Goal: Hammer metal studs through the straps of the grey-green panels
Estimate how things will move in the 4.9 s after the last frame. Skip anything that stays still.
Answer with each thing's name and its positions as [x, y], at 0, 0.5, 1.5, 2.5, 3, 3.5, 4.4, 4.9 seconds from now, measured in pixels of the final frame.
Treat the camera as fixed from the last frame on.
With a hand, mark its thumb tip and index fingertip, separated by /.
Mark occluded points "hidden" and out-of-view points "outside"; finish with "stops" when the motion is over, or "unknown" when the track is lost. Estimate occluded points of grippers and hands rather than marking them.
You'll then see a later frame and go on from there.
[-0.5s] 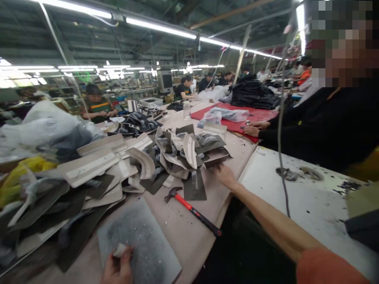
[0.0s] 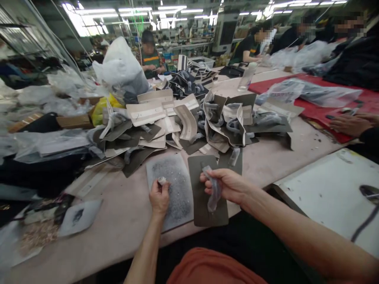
claw hammer with red and black handle: [223, 179] [223, 179] [223, 179] [223, 177] [221, 182] [208, 175] [213, 175] [221, 180]
small metal punch with white wrapping: [162, 182] [144, 187] [139, 175] [179, 173] [183, 176] stops
grey-green panel with strap: [208, 190] [193, 170] [189, 199] [191, 204] stops
left hand: [167, 182]/[164, 180] [147, 183]/[147, 184] [144, 172]/[142, 171] [182, 173]/[181, 172] [185, 178]/[186, 174] [185, 179]/[186, 177] [185, 180]/[186, 175] [185, 179]/[186, 173]
right hand: [206, 171]/[206, 174] [188, 159]/[189, 162] [188, 180]/[187, 178] [226, 186]/[226, 179] [217, 181]/[216, 180] [212, 175]/[217, 180] [215, 179]/[219, 185] [195, 199]/[186, 194]

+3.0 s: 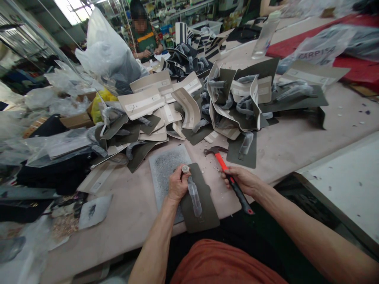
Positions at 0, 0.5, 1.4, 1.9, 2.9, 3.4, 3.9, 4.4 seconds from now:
claw hammer with red and black handle: [229, 175] [211, 171] [219, 169] [229, 172] stops
small metal punch with white wrapping: [185, 171] [185, 171] [185, 173] [184, 172] [167, 161] [178, 165] [181, 167] [183, 167]
left hand: [188, 173]/[188, 168] [188, 174]/[189, 171] [187, 175]/[189, 169] [188, 174]/[189, 168] [173, 162]/[168, 158] [182, 164]/[179, 161] [184, 165]/[182, 163] [187, 167]/[185, 164]
right hand: [224, 174]/[223, 173] [216, 172]/[222, 177] [220, 174]/[226, 180] [199, 196]/[189, 191] [193, 185]/[196, 178] [185, 184]/[189, 176] [210, 179]/[212, 171] [229, 175]/[230, 173]

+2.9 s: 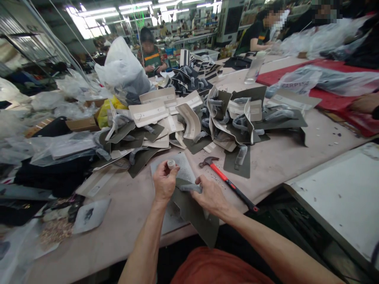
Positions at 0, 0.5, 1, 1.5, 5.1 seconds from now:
small metal punch with white wrapping: [172, 166] [180, 170] [183, 172] [184, 173] hidden
left hand: [178, 166]/[173, 163] [184, 170]/[181, 167] [186, 171]/[183, 169] [188, 173]/[186, 171] unknown
right hand: [194, 190]/[197, 184] [186, 189]/[190, 182] [210, 185]/[211, 178] [227, 183]/[227, 181] [247, 150]/[248, 148]

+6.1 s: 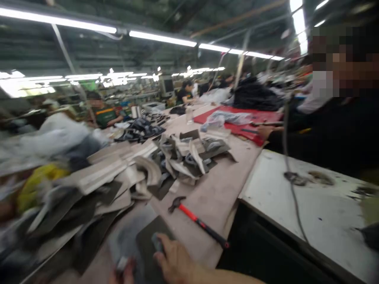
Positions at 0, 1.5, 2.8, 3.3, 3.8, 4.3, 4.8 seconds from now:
claw hammer with red and black handle: [197, 220] [197, 220] [180, 180] [189, 217] [195, 222] stops
small metal punch with white wrapping: [123, 265] [144, 235] [148, 237] [149, 238] [145, 234] [124, 236] [147, 231]
grey-green panel with strap: [157, 251] [165, 273] [165, 273] [165, 273] [168, 279] [162, 259] [171, 266]
left hand: [135, 242]/[133, 244] [147, 233]/[146, 230] [154, 239]/[154, 233] [154, 239]/[154, 232] [148, 230]/[146, 228] [129, 235]/[123, 230] [149, 229]/[147, 226]
right hand: [160, 259]/[154, 237] [178, 242]/[177, 229] [172, 205]/[174, 208] [190, 218]/[194, 222] [167, 278]/[158, 271] [161, 248]/[164, 234] [155, 255]/[158, 242]

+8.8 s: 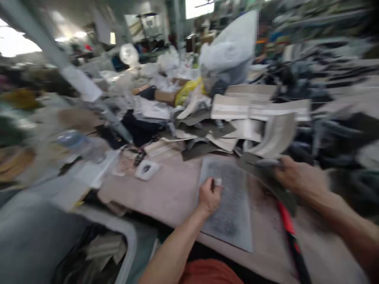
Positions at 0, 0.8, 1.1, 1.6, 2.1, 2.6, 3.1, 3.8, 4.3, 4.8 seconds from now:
claw hammer with red and black handle: [289, 227] [289, 227] [289, 227] [291, 229] [319, 225] [312, 237] [318, 227] [328, 247] stops
small metal punch with white wrapping: [217, 183] [249, 185] [247, 186] [248, 187] [251, 192] [248, 193] [251, 193] [252, 193] [261, 157] [245, 179]
grey-green panel with strap: [268, 178] [251, 231] [259, 235] [260, 235] [260, 235] [260, 235] [260, 235] [256, 236] [244, 212] [254, 216]
left hand: [223, 187]/[222, 184] [255, 189]/[248, 181] [253, 190]/[247, 184] [255, 192]/[248, 185] [255, 199]/[255, 191] [254, 198]/[254, 192] [255, 199]/[256, 193] [255, 200]/[261, 195] [279, 159]/[260, 149] [252, 184]/[246, 177]
right hand: [235, 168]/[234, 168] [250, 207]/[248, 200] [270, 219]/[267, 208] [297, 237]/[299, 237] [332, 236]/[325, 245] [335, 246]/[337, 259] [336, 240]/[329, 248] [261, 230]/[248, 212] [268, 217]/[260, 205] [260, 211]/[263, 205]

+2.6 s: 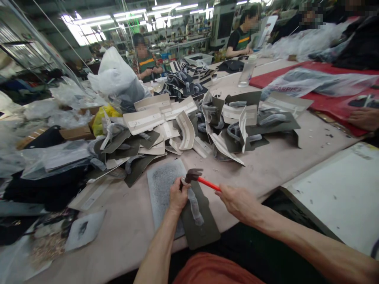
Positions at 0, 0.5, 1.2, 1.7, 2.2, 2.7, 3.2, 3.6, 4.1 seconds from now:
claw hammer with red and black handle: [217, 188] [215, 180] [224, 187] [224, 187] [224, 187] [224, 187] [224, 187] [223, 186] [226, 155]
small metal punch with white wrapping: [184, 183] [185, 182] [184, 182] [151, 161] [172, 176] [178, 177] [182, 177] [188, 182] [185, 180]
grey-green panel with strap: [198, 212] [198, 212] [197, 213] [184, 202] [191, 199] [195, 208] stops
left hand: [188, 184]/[187, 179] [189, 184]/[188, 179] [188, 186]/[190, 178] [159, 158]/[150, 155] [177, 176]/[174, 173] [181, 176]/[179, 175] [184, 177]/[182, 175] [189, 184]/[190, 178] [188, 183]/[189, 180]
right hand: [218, 188]/[225, 193] [217, 183]/[222, 189] [199, 206]/[186, 199] [197, 193]/[191, 187] [191, 193]/[194, 185] [184, 206]/[190, 188] [187, 211]/[190, 188] [220, 188]/[222, 183] [223, 172]/[225, 179]

